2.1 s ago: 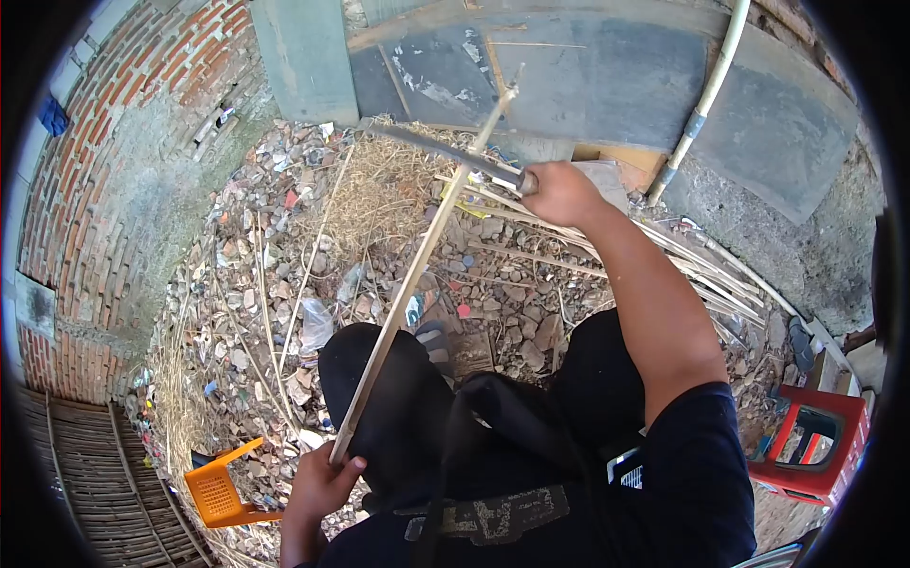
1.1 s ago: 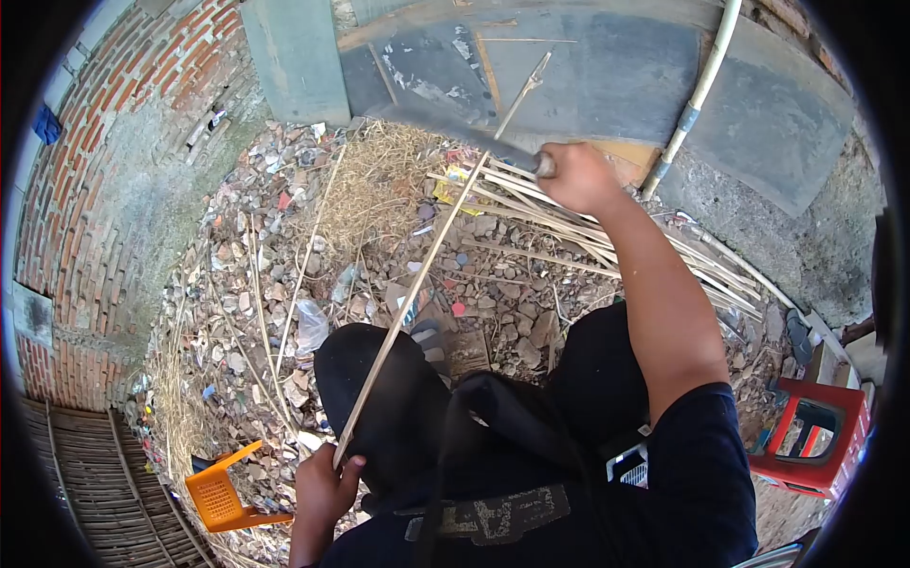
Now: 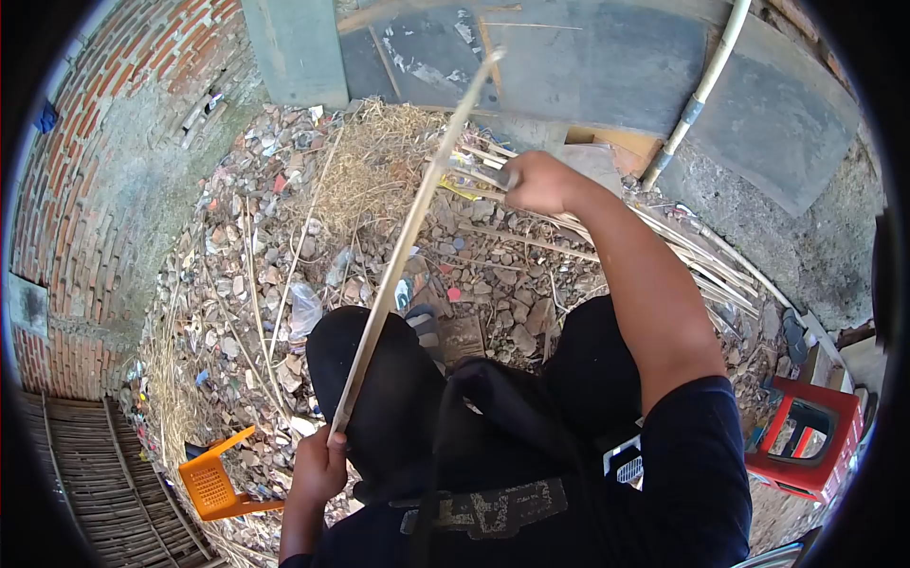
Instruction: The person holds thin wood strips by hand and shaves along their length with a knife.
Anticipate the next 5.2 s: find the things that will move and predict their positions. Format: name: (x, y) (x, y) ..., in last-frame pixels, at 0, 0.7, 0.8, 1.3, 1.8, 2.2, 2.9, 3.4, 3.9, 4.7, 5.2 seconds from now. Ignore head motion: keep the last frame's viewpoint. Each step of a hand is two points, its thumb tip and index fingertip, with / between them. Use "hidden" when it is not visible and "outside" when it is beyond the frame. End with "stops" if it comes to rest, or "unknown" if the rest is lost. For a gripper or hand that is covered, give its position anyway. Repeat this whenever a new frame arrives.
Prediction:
long machete knife: (462, 165) (410, 195) (401, 242) (411, 209) (445, 108) (529, 70) (649, 274) (646, 270) (672, 287) (696, 310) (682, 287)
wide pale wood strip: (402, 248) (410, 241) (413, 242) (408, 245) (298, 239) (283, 300) (308, 287) (314, 282) (310, 291) (306, 325) (304, 343)
thin pale wood strip: (540, 244) (540, 244) (540, 244) (540, 244) (540, 244) (540, 244) (540, 244) (540, 244) (607, 280) (594, 286) (586, 290)
left hand: (341, 430)/(343, 448) (335, 431)/(344, 451) (335, 430)/(344, 450) (323, 430)/(342, 455) (271, 417)/(298, 440) (278, 396)/(279, 409) (316, 383)/(309, 371) (314, 391)/(319, 387) (318, 392)/(325, 388) (318, 397)/(325, 392) (234, 335)/(246, 326)
right hand: (513, 208)/(504, 196) (510, 207)/(503, 191) (508, 216)/(497, 200) (511, 205)/(501, 196) (518, 164)/(517, 146) (559, 141)/(566, 133) (656, 317)/(667, 315) (655, 297)/(664, 297) (674, 313)/(684, 313) (689, 346)/(693, 348) (686, 322)/(691, 323)

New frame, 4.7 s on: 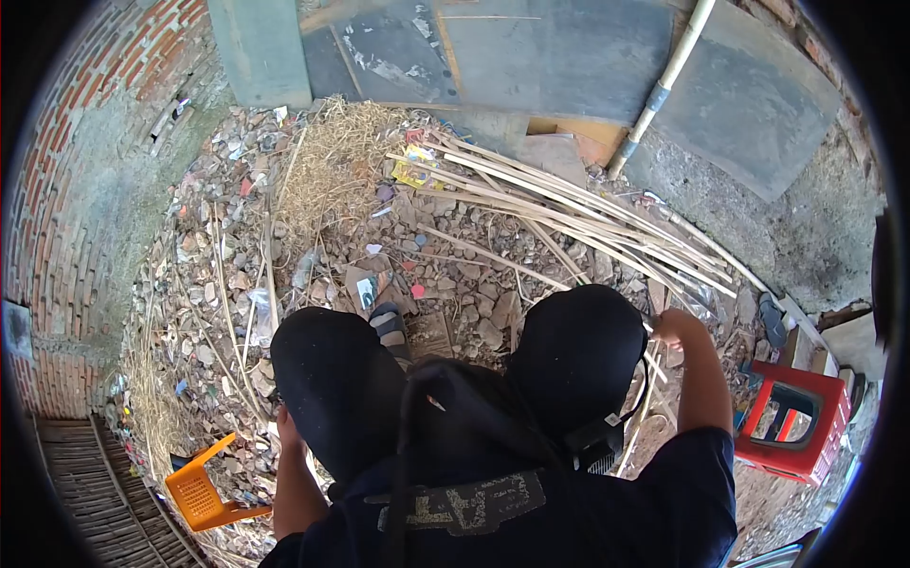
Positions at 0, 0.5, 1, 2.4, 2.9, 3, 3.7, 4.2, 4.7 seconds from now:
long machete knife: (665, 298) (650, 275) (630, 267) hidden hidden hidden (470, 98) (471, 63) (351, 184)
thin pale wood strip: (547, 281) (544, 284) (532, 286) (549, 290) (553, 283) (561, 283) (380, 195) (330, 156) (338, 223)
left hand: (289, 400)/(296, 395) (202, 345)/(213, 335) unknown
right hand: (660, 336)/(663, 337) (656, 311)/(661, 311) (641, 305)/(646, 299) (620, 332)/(626, 329) (647, 338)/(652, 326) (664, 332)/(667, 320) (597, 179)/(581, 155) (523, 128)/(531, 104) (466, 203)/(456, 183)

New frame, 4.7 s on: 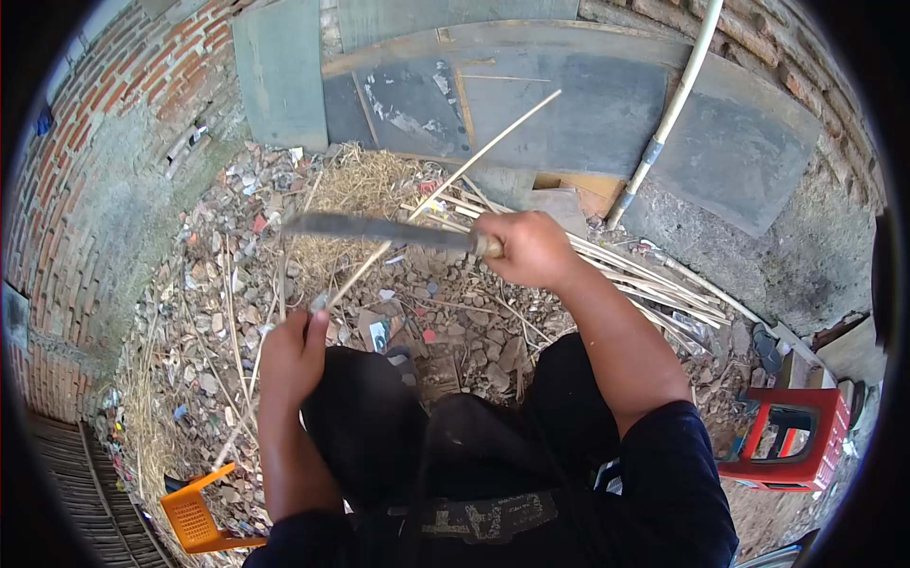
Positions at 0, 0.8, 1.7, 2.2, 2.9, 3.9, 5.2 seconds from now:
long machete knife: (391, 231) (378, 281) (385, 274) (424, 222) (379, 301) (410, 223) (431, 205)
thin pale wood strip: (364, 267) (364, 333) (348, 338) (371, 353) (379, 343) (356, 348) (358, 340)
left hand: (321, 311)/(309, 335) (307, 413)/(304, 436) (305, 428)/(303, 444) (319, 431)/(312, 446) (320, 428)/(314, 445) (317, 432)/(313, 453) (314, 426)/(309, 446)
right hand: (492, 254)/(484, 236) (477, 287)/(466, 271) (471, 288)/(468, 273) (476, 267)/(478, 253) (474, 297)/(471, 283) (482, 263)/(479, 251) (492, 268)/(490, 250)

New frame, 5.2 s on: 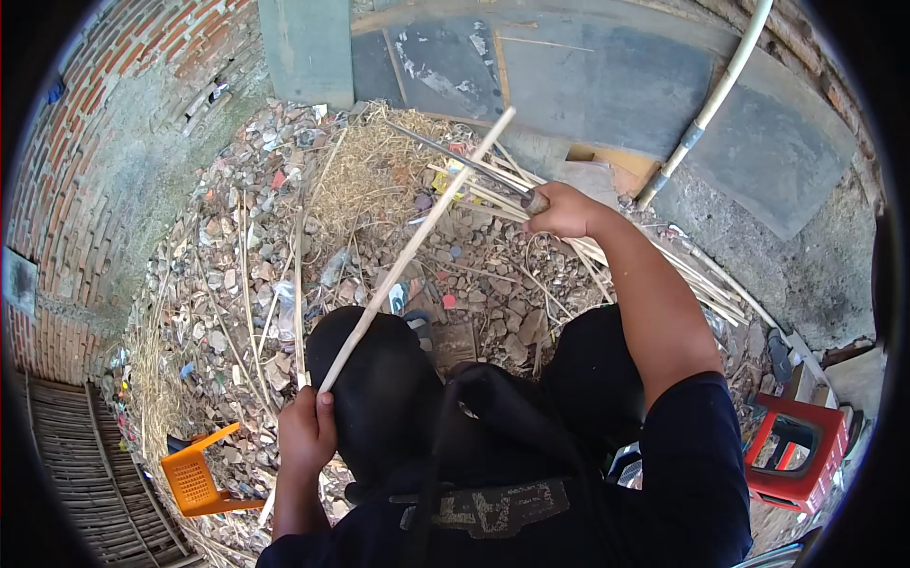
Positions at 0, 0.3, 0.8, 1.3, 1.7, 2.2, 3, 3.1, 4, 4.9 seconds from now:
long machete knife: (466, 162) (417, 238) (435, 226) (487, 165) (495, 168) (506, 156) (443, 166) (451, 160) (433, 212) (428, 207)
left hand: (325, 391)/(317, 412) (327, 392)/(318, 413) (334, 404)/(322, 419) (338, 404)/(319, 417) (342, 402)/(319, 411) (340, 402)/(314, 412) (338, 399)/(319, 410) (337, 397)/(318, 410) (307, 432)/(289, 433) (329, 418)/(323, 434)
right hand: (527, 234)/(525, 215) (514, 244)/(512, 227) (526, 245)/(522, 232) (534, 212)/(530, 202) (541, 216)/(538, 206) (543, 206)/(540, 189) (525, 219)/(520, 210) (528, 215)/(522, 203) (533, 234)/(526, 219) (523, 239)/(519, 226)

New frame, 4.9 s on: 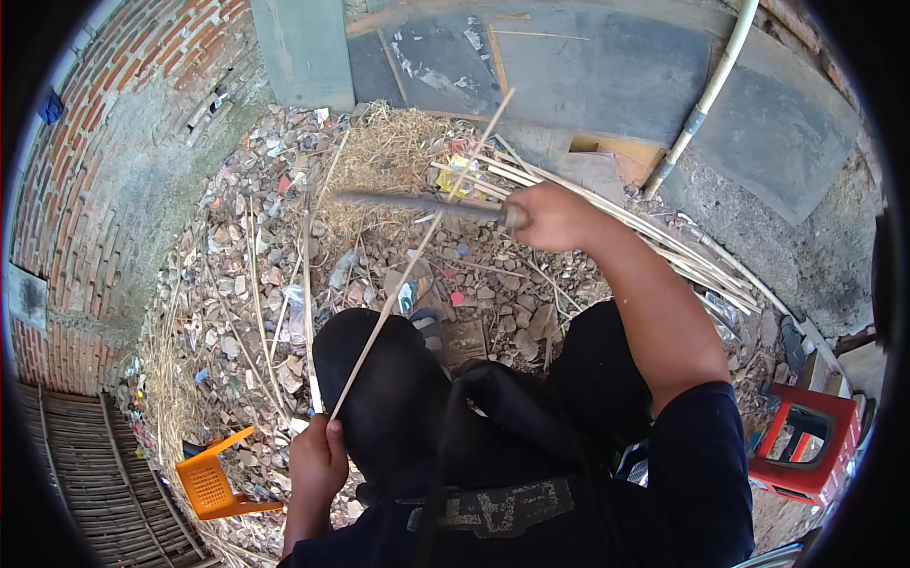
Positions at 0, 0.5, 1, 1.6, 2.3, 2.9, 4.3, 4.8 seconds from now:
long machete knife: (427, 206) (415, 240) (409, 257) (440, 188) (410, 243) (420, 190) (419, 228) (430, 208)
thin pale wood strip: (394, 295) (409, 298) (411, 299) (407, 297) (400, 288) (401, 288) (413, 296) (411, 291)
right hand: (524, 234)/(520, 221) (518, 247)/(511, 236) (511, 252)/(502, 240) (519, 231)/(518, 216) (512, 248)/(508, 231) (508, 235)/(507, 221) (523, 235)/(513, 221) (523, 227)/(514, 212)

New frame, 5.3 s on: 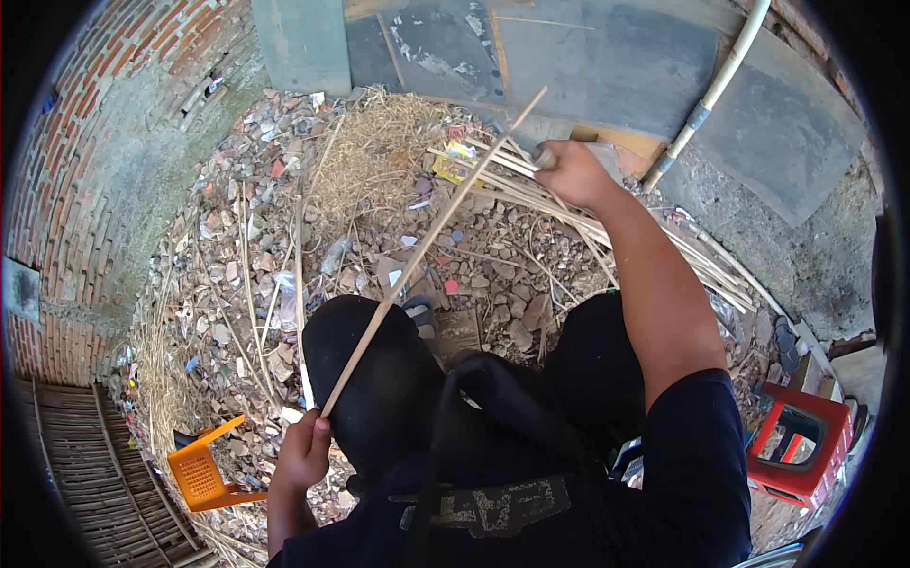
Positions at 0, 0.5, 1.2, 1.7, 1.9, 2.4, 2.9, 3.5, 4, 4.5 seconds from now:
long machete knife: (491, 131) (499, 127) (416, 225) (440, 195) (487, 152) (445, 153) (444, 174) (540, 101) (541, 108) (469, 153)
right hand: (543, 179)/(540, 168) (533, 184)/(529, 172) (525, 237)/(522, 219) (528, 225)/(525, 209) (541, 196)/(543, 183) (536, 200)/(530, 184) (542, 208)/(542, 192) (563, 159)/(566, 150) (560, 166)/(563, 156) (550, 199)/(543, 183)

